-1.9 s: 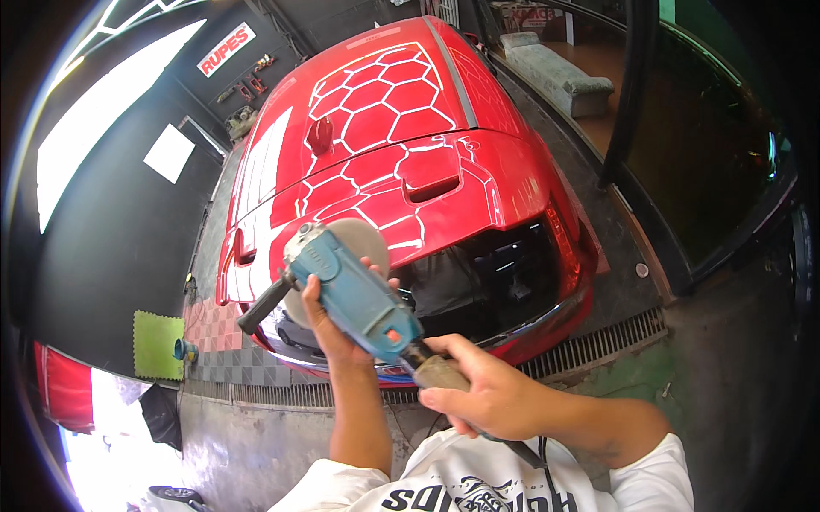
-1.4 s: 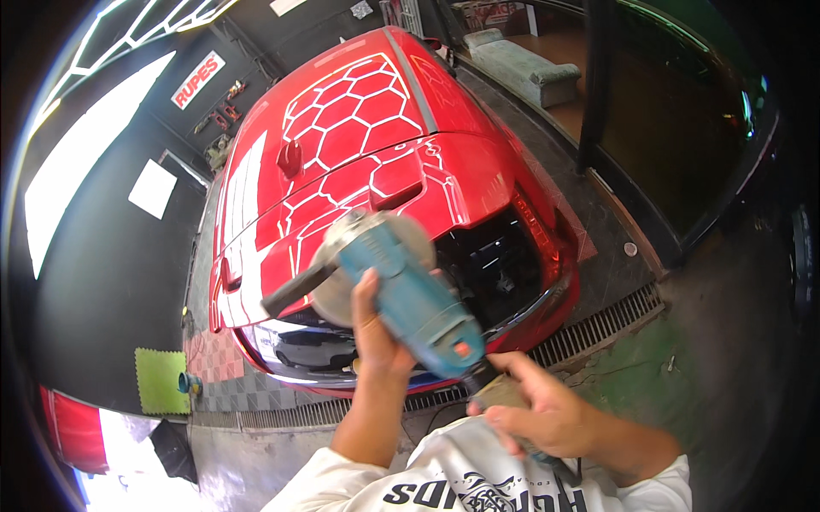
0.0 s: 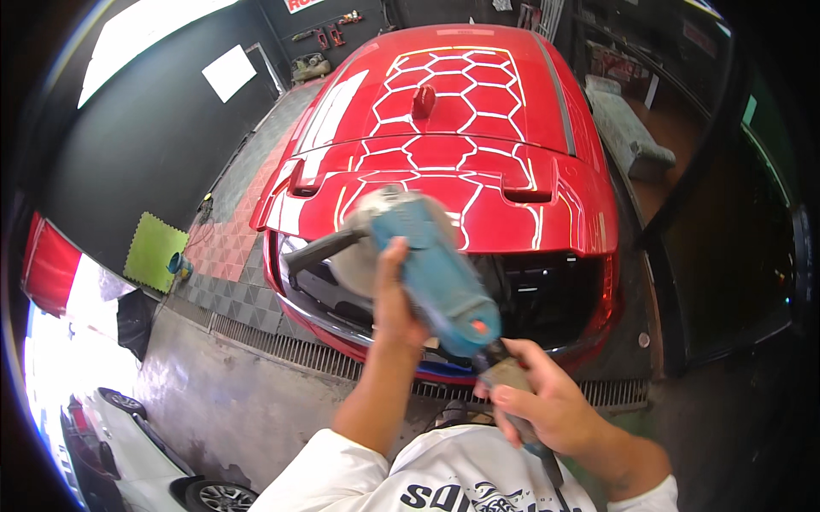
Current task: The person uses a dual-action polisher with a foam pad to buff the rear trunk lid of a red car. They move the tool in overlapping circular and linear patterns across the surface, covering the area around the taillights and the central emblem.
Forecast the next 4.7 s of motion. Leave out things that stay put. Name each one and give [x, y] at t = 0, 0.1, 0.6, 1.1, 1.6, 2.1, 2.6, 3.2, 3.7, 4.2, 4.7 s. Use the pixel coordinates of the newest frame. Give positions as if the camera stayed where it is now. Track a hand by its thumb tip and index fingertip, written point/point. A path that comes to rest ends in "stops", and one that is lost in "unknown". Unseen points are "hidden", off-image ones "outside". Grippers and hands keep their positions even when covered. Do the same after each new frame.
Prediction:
teal electric polisher with round pad: [429, 269] [518, 253] [416, 204] [390, 207] [472, 234] [310, 240] [535, 283] [321, 258] [380, 274] [568, 302] [493, 278]
left hand: [409, 235]/[447, 229] [499, 219]/[528, 221] [395, 163]/[422, 162] [365, 185]/[405, 180] [452, 202]/[483, 204] [285, 217]/[322, 202] [536, 261]/[549, 260] [289, 229]/[322, 217] [346, 244]/[393, 236] [545, 261]/[570, 268] [467, 242]/[503, 242]
right hand: [504, 387]/[498, 350] [565, 383]/[563, 347] [480, 260]/[478, 256] [426, 294]/[439, 271] [528, 348]/[528, 320] [348, 308]/[364, 288] [598, 418]/[601, 372] [359, 333]/[373, 315] [439, 386]/[446, 349] [585, 437]/[588, 399] [549, 343]/[528, 355]

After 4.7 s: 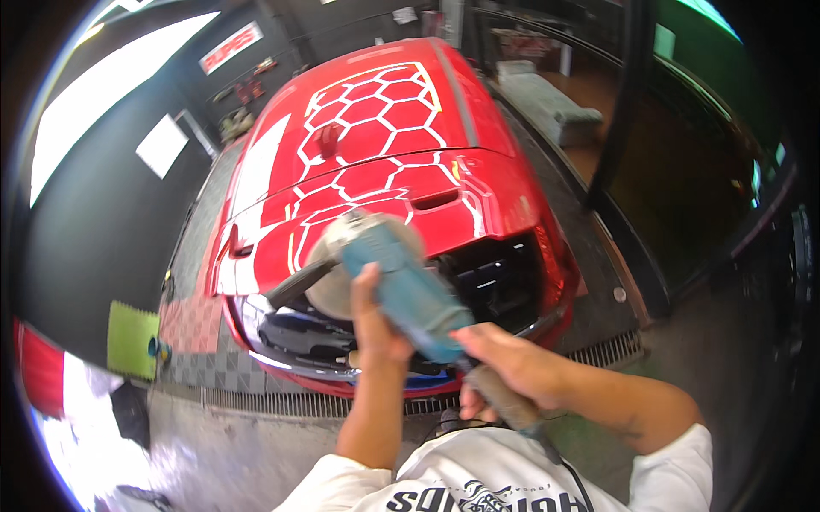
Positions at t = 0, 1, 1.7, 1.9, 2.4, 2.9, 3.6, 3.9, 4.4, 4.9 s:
teal electric polisher with round pad: [401, 288] [316, 250] [327, 256] [410, 254] [507, 265] [281, 312] [528, 326] [446, 364] [304, 359] [297, 345]
left hand: [368, 263]/[409, 252] [287, 236]/[310, 224] [301, 242]/[327, 228] [387, 241]/[412, 231] [485, 245]/[493, 243] [247, 303]/[281, 280] [521, 333]/[533, 315] [440, 384]/[456, 340] [288, 374]/[303, 331] [270, 356]/[306, 317]
right hand: [464, 333]/[462, 348] [358, 242]/[390, 263] [382, 251]/[406, 271] [496, 263]/[512, 294] [603, 293]/[594, 330] [323, 331]/[346, 335] [583, 397]/[584, 364] [518, 411]/[516, 367] [374, 387]/[372, 345] [368, 398]/[371, 344]

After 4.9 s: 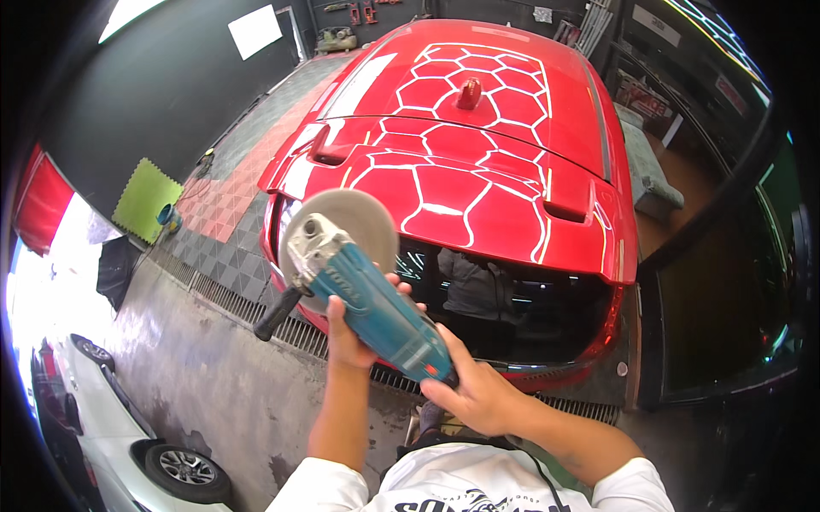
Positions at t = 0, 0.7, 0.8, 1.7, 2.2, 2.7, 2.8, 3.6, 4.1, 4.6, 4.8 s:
teal electric polisher with round pad: [365, 297] [606, 336] [560, 332] [636, 316] [674, 250] [685, 306] [683, 301] [684, 269] [677, 329] [679, 271] [684, 261]
left hand: [328, 298]/[384, 267] [621, 321]/[622, 323] [560, 313]/[571, 314] [629, 275]/[637, 294] [670, 209]/[674, 225] [689, 272]/[684, 281] [688, 270]/[684, 281] [678, 235]/[681, 248] [689, 308]/[682, 311] [686, 241]/[681, 250] [687, 226]/[684, 237]
right hand: [429, 389]/[446, 328] [625, 467]/[632, 418] [589, 466]/[604, 398] [626, 443]/[646, 383] [697, 331]/[692, 303] [696, 407]/[699, 363] [697, 401]/[699, 358] [706, 360]/[705, 315] [675, 431]/[682, 389] [692, 331]/[689, 323] [698, 320]/[695, 314]

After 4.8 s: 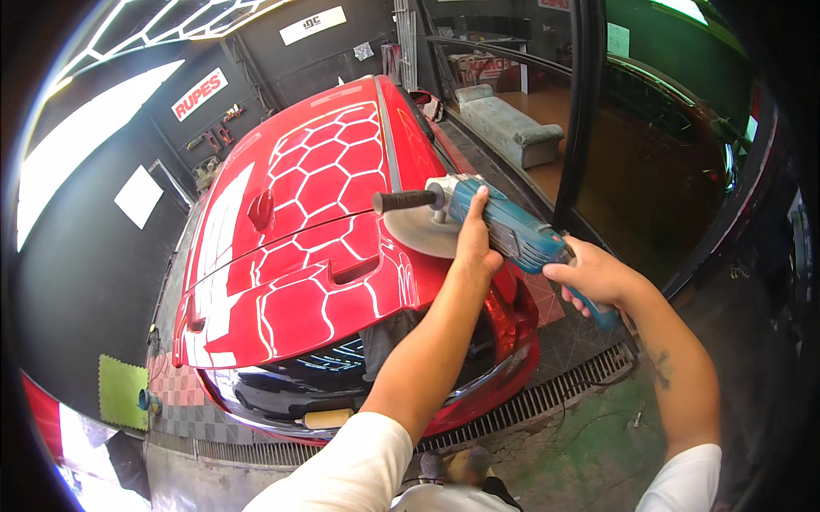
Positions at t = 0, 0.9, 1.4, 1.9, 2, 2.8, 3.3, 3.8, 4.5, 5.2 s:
teal electric polisher with round pad: [502, 227] [538, 268] [541, 346] [539, 288] [534, 263] [455, 371] [522, 342] [460, 271] [355, 353] [331, 259]
left hand: [485, 189]/[502, 197] [549, 241]/[546, 254] [563, 333]/[542, 330] [555, 264]/[549, 274] [544, 237]/[544, 249] [447, 365]/[472, 357] [524, 326]/[530, 327] [436, 255]/[470, 253] [336, 345]/[377, 333] [312, 243]/[334, 239]
right hand: [550, 277]/[555, 266] [569, 329]/[570, 324] [563, 434]/[567, 409] [571, 358]/[573, 343] [570, 325]/[571, 314] [510, 485]/[532, 420] [558, 455]/[576, 400] [543, 370]/[549, 290] [446, 460]/[444, 374] [394, 253]/[422, 292]

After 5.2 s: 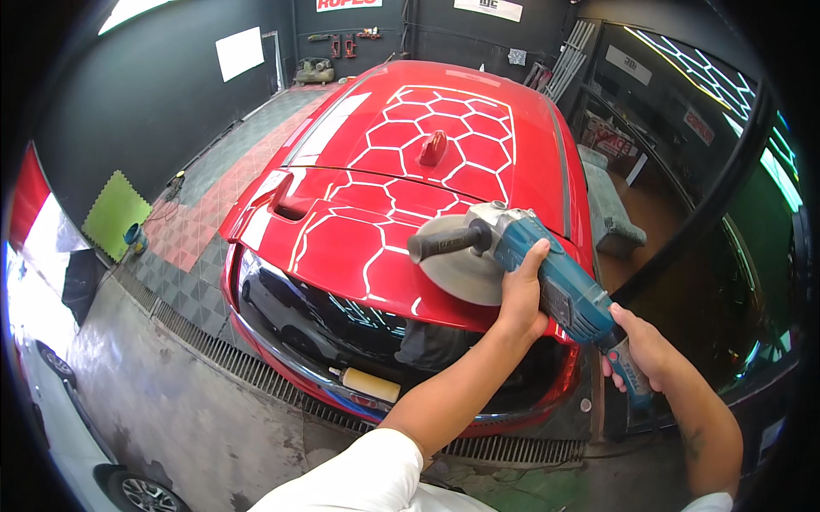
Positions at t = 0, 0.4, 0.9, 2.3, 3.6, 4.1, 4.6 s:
teal electric polisher with round pad: [545, 266] [455, 216] [513, 239] [538, 253] [427, 227] [482, 254] [551, 274]
left hand: [541, 242]/[548, 248] [434, 181]/[443, 185] [504, 204]/[517, 214] [530, 219]/[541, 223] [410, 180]/[422, 183] [463, 211]/[484, 227] [557, 242]/[558, 260]
right hand: [615, 307]/[599, 342] [492, 306]/[492, 268] [534, 346]/[554, 288] [551, 341]/[577, 295] [488, 295]/[490, 246] [466, 358]/[504, 306] [510, 363]/[548, 331]

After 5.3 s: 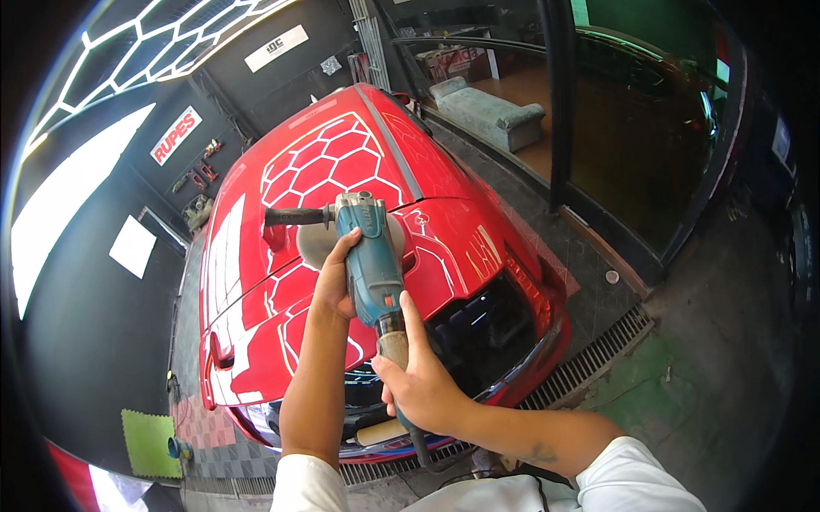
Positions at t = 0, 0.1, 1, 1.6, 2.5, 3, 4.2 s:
teal electric polisher with round pad: [372, 260] [360, 266] [373, 248] [235, 326] [244, 296] [297, 276] [292, 361]
left hand: [354, 229]/[380, 232] [341, 235]/[369, 236] [359, 213]/[384, 213] [218, 299]/[232, 292] [227, 277]/[248, 267] [284, 251]/[307, 243] [273, 335]/[302, 314]
right hand: [373, 361]/[404, 299] [369, 367]/[397, 304] [421, 329]/[427, 251] [259, 337]/[260, 295] [265, 355]/[268, 304] [351, 341]/[347, 275] [366, 450]/[351, 376]

